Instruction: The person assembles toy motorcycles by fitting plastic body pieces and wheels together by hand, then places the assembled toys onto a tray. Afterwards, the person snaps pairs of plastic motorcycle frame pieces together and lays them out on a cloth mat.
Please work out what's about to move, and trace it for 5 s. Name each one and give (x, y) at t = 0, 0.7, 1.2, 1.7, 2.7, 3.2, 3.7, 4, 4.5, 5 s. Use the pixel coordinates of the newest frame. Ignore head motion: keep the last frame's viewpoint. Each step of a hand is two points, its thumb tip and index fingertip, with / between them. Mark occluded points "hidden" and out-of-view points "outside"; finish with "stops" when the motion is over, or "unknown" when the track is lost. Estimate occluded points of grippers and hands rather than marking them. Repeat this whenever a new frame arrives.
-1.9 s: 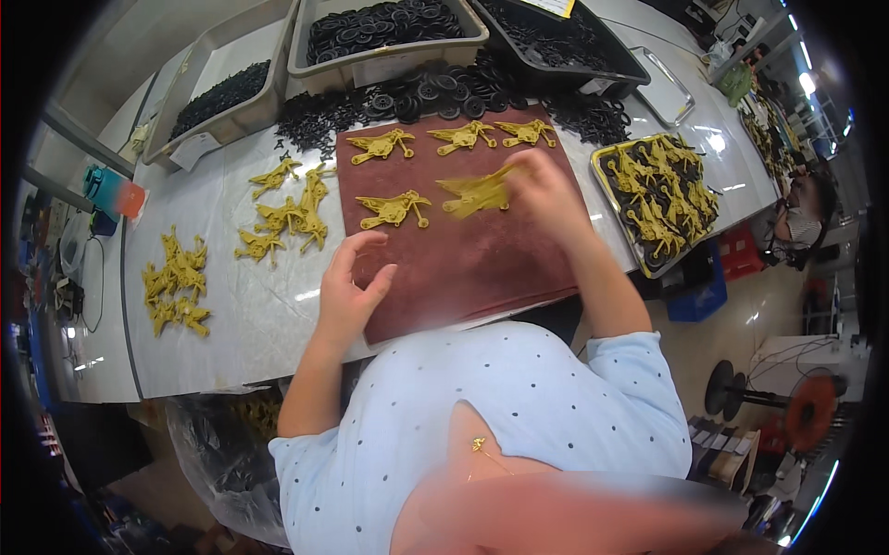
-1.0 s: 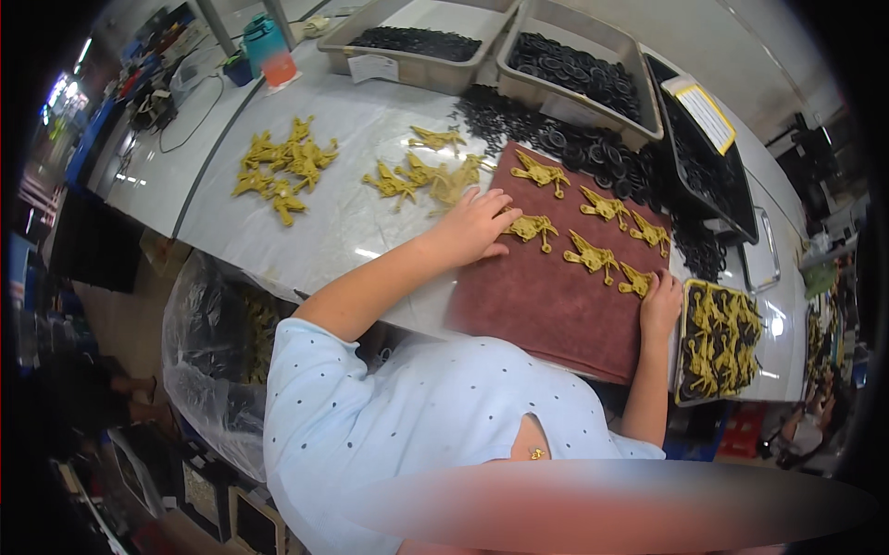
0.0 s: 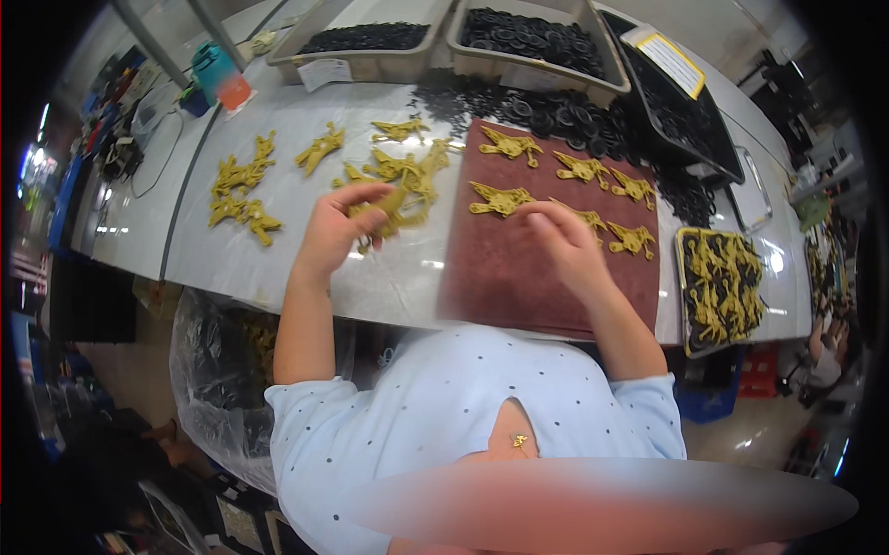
yellow motorcycle frame half: (381, 211) (464, 228) (471, 247) (464, 267) (485, 276) (483, 274) (488, 279) stops
yellow motorcycle frame half: (320, 147) (320, 147) (320, 147) (320, 147) (320, 147) (320, 147) (323, 141) (389, 152) (521, 259) (520, 274)
yellow motorcycle frame mating half: (378, 215) (461, 236) (459, 245) (447, 254) (375, 195) (374, 195) (385, 204) stops
yellow motorcycle frame mating half: (320, 147) (320, 147) (320, 147) (320, 147) (320, 147) (320, 147) (323, 141) (387, 152) (515, 256) (510, 274)
left hand: (379, 208)/(383, 190) (451, 230)/(466, 197) (468, 269)/(451, 205) (458, 284)/(469, 242) (401, 208)/(397, 170) (381, 203)/(386, 174) (324, 148)/(318, 128) (387, 161)/(393, 153) (514, 280)/(534, 230) (517, 305)/(549, 243)
right hand: (531, 222)/(518, 214) (518, 236)/(511, 221) (482, 263)/(479, 266) (469, 288)/(466, 285) (512, 284)/(496, 255) (510, 283)/(495, 253) (511, 284)/(500, 248) (537, 236)/(526, 221) (523, 275)/(510, 283) (529, 290)/(511, 298)

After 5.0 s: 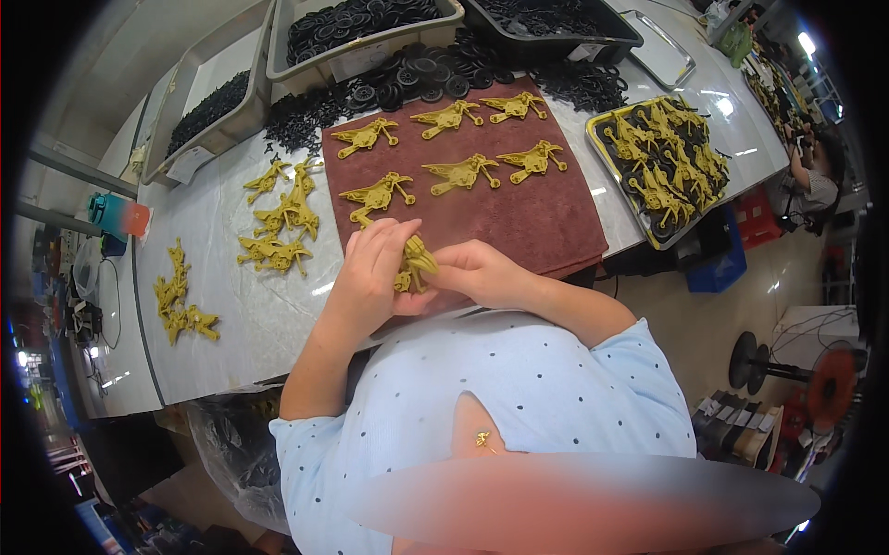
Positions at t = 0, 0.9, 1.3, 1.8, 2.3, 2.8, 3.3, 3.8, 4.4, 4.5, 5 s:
yellow motorcycle frame half: (417, 259) (483, 229) stops
yellow motorcycle frame half: (200, 322) (200, 322) (202, 304) (407, 249) (421, 225) (564, 205) (553, 219) stops
yellow motorcycle frame mating half: (410, 264) (286, 223) (286, 223) (286, 223) hidden hidden hidden hidden hidden hidden hidden
yellow motorcycle frame mating half: (200, 322) (200, 322) (202, 305) (393, 252) (327, 237) (277, 228) (274, 240) (274, 240) hidden hidden hidden
left hand: (428, 291)/(419, 220) (230, 263)/(193, 268) (213, 313)/(201, 304) (401, 263)/(389, 223) (354, 244)/(334, 211) (285, 241)/(261, 212) (469, 248)/(480, 210) (470, 257)/(482, 221) (518, 140)/(520, 111) (518, 143)/(518, 112) (519, 154)/(520, 121)
right hand: (426, 274)/(414, 290) (510, 256)/(528, 222) (482, 229)/(478, 213) (432, 251)/(416, 259) (446, 239)/(432, 247) (597, 201)/(592, 209) (566, 226)/(580, 202) (567, 211)/(563, 182) (546, 88)/(538, 82) (545, 89)/(540, 85) (551, 73)/(553, 71)

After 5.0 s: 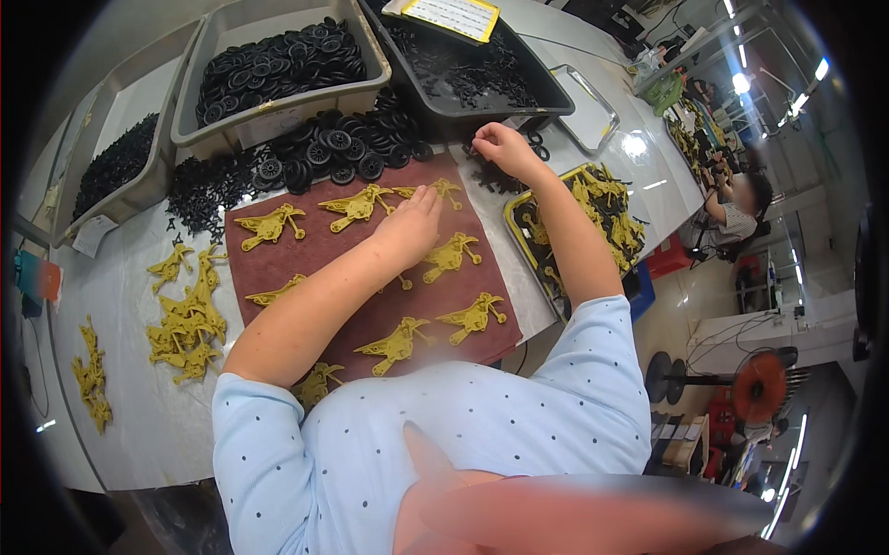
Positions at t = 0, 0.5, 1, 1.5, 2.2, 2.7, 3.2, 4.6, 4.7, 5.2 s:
assembled yellow toy motorcycle with black wheels: (553, 272) (553, 272) (553, 272) (553, 272) (561, 288) (567, 289) (625, 217) hidden hidden hidden
small black plastic handlebar piece: (472, 146) (445, 160) (438, 171) (431, 177) (434, 176) (434, 176) (434, 176) hidden hidden hidden
left hand: (433, 236)/(436, 199) (431, 234)/(436, 198) (431, 231)/(437, 198) (430, 234)/(434, 197) (424, 230)/(431, 196) (424, 230)/(430, 194) (418, 228)/(426, 192) (426, 233)/(433, 196) (426, 232)/(435, 198) (375, 233)/(371, 200)
right hand: (474, 145)/(476, 141) (447, 157)/(443, 154) (444, 176)/(437, 168) (445, 175)/(432, 172) (541, 297)/(566, 278) (536, 297)/(555, 278) (572, 203)/(589, 197) (481, 154)/(471, 148) (474, 149)/(472, 146) (452, 152)/(457, 149)

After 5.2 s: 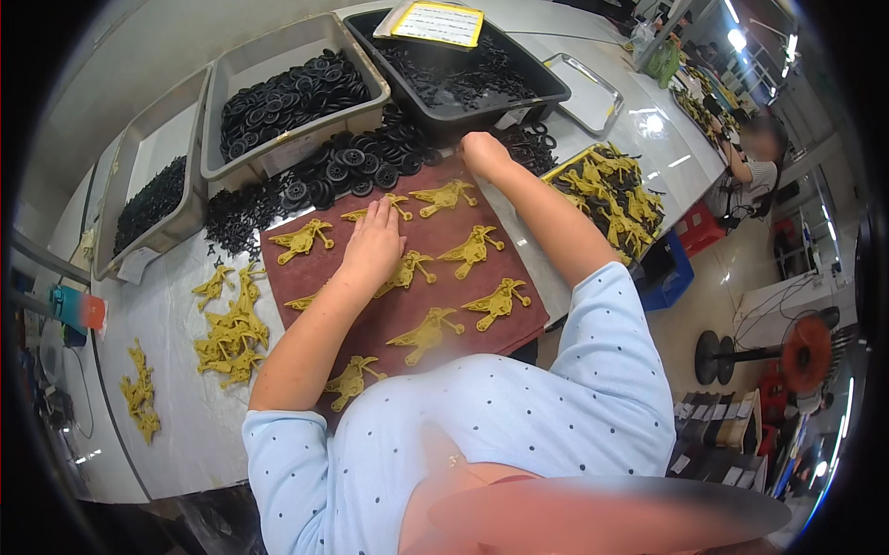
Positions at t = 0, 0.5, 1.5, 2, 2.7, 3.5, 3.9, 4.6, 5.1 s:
small black plastic handlebar piece: hidden (468, 137) (374, 194) stops
small black plastic handlebar piece: hidden hidden hidden hidden (492, 175) (308, 202) (318, 219) stops
left hand: (399, 238)/(392, 209) (398, 251)/(386, 219) (397, 248)/(386, 217) (392, 246)/(385, 215) (352, 254)/(343, 226) (319, 266)/(315, 242) unknown
right hand: (461, 155)/(466, 151) (468, 147)/(474, 139) (389, 190)/(384, 190) (392, 192)/(387, 190) (494, 175)/(492, 167) (314, 204)/(315, 202) (334, 214)/(324, 212) (332, 209)/(323, 213) (330, 217)/(324, 218)

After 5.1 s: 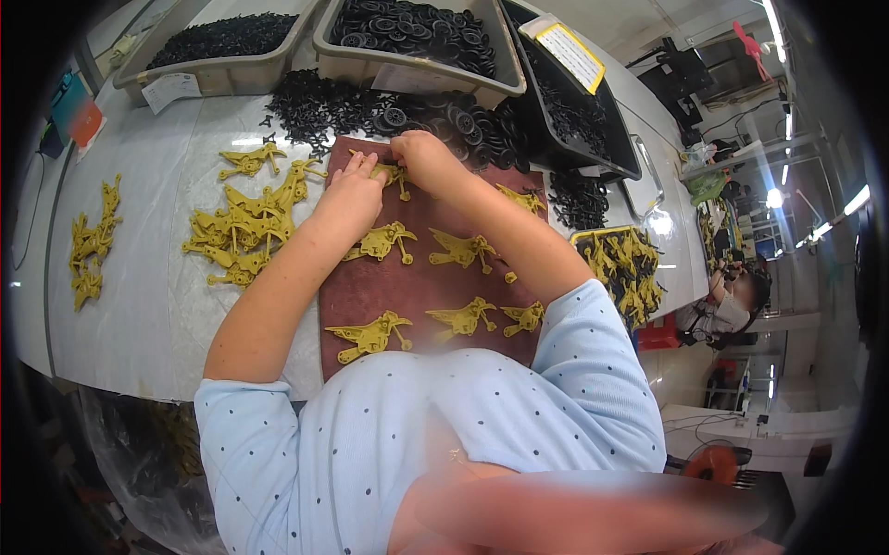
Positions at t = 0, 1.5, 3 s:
left hand: (373, 196)/(380, 173) (511, 279)/(521, 269) (514, 291)/(522, 269)
right hand: (404, 161)/(399, 158) (553, 230)/(544, 220) (569, 210)/(565, 201)

